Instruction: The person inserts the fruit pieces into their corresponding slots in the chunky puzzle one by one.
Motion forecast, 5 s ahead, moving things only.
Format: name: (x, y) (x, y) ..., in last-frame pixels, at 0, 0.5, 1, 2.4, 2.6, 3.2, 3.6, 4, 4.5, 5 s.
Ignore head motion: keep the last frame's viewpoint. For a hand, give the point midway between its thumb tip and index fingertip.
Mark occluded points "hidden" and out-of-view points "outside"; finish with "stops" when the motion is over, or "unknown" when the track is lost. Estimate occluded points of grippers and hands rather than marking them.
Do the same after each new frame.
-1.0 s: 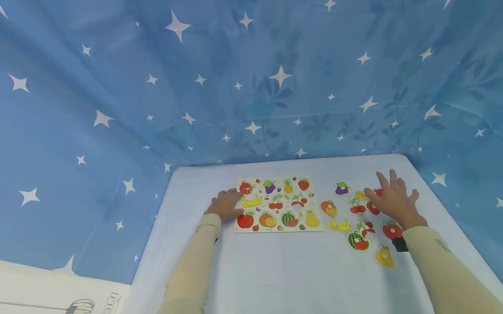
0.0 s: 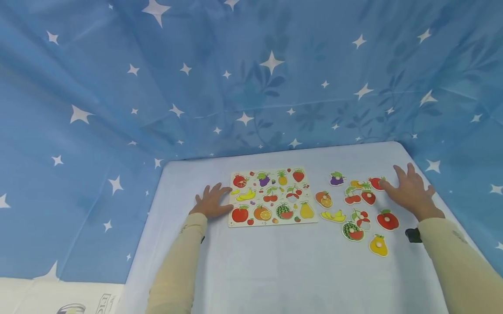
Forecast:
red pomegranate puzzle piece: (377, 183) (377, 183) (377, 183) (380, 185) (382, 184) (370, 177) (350, 174) (327, 170) (292, 169) (251, 174)
right hand: (394, 174) (400, 175) (387, 182) (388, 187) (391, 186) (377, 180) (355, 175) (331, 171) (296, 170) (254, 175)

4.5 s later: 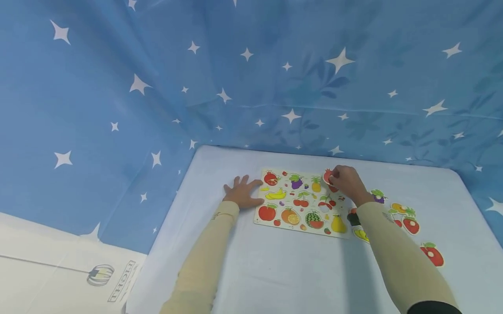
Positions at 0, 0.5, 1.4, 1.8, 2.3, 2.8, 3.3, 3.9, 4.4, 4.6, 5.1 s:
red pomegranate puzzle piece: (329, 177) (284, 174) (269, 177) stops
right hand: (335, 179) (289, 176) (273, 178) (272, 176) (293, 167) (330, 170) (367, 178) (382, 192) (385, 197) (385, 199) (389, 197)

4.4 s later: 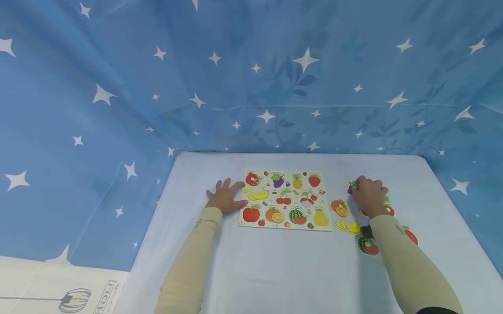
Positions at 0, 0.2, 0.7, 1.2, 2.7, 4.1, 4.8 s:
purple grape puzzle piece: (354, 188) (353, 187) (355, 186) (356, 184) (322, 176) hidden (277, 179)
right hand: (361, 188) (361, 189) (364, 188) (364, 186) (329, 176) unknown

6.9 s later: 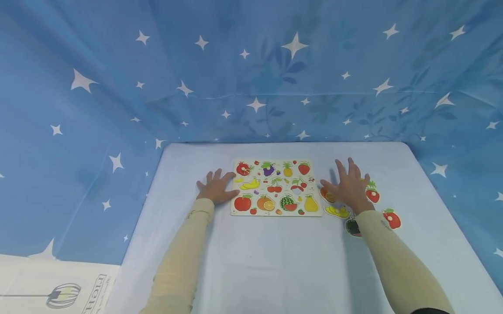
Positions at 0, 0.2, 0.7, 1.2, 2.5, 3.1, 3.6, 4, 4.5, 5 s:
yellow pineapple puzzle piece: (361, 183) (361, 183) (361, 183) hidden (361, 180) (341, 171) (315, 169) (296, 167) (286, 170) (286, 170)
right hand: (334, 172) (344, 173) (368, 178) (374, 181) (372, 174) (349, 165) (321, 160) (301, 159) (288, 162) (287, 163)

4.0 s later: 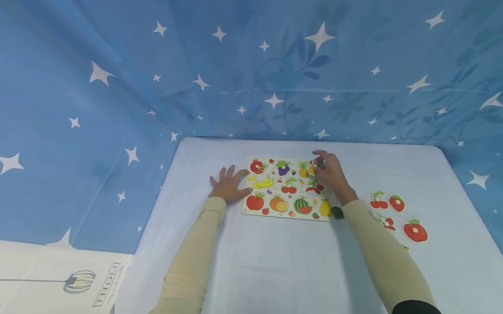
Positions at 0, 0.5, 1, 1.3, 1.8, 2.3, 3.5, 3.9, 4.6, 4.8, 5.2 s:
yellow pineapple puzzle piece: (314, 168) (303, 170) stops
right hand: (319, 160) (305, 162) (303, 163) (302, 163) (309, 159) (348, 157) (412, 188) (410, 189) (409, 190) (410, 191) (409, 185)

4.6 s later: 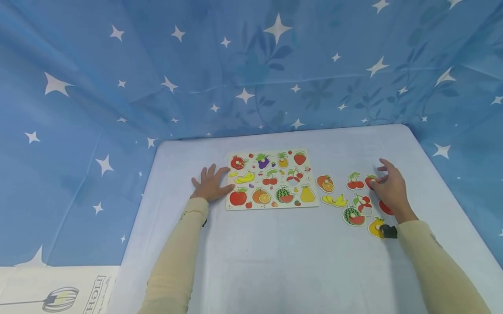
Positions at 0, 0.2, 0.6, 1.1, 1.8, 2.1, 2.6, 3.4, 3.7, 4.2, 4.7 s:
red strawberry puzzle piece: (372, 182) (373, 183) (371, 178) (359, 172) (330, 165) (316, 161) (299, 160) stops
right hand: (380, 170) (381, 171) (379, 165) (368, 159) (337, 153) (322, 150) (307, 148) (301, 150) (299, 147) (310, 138) (339, 144)

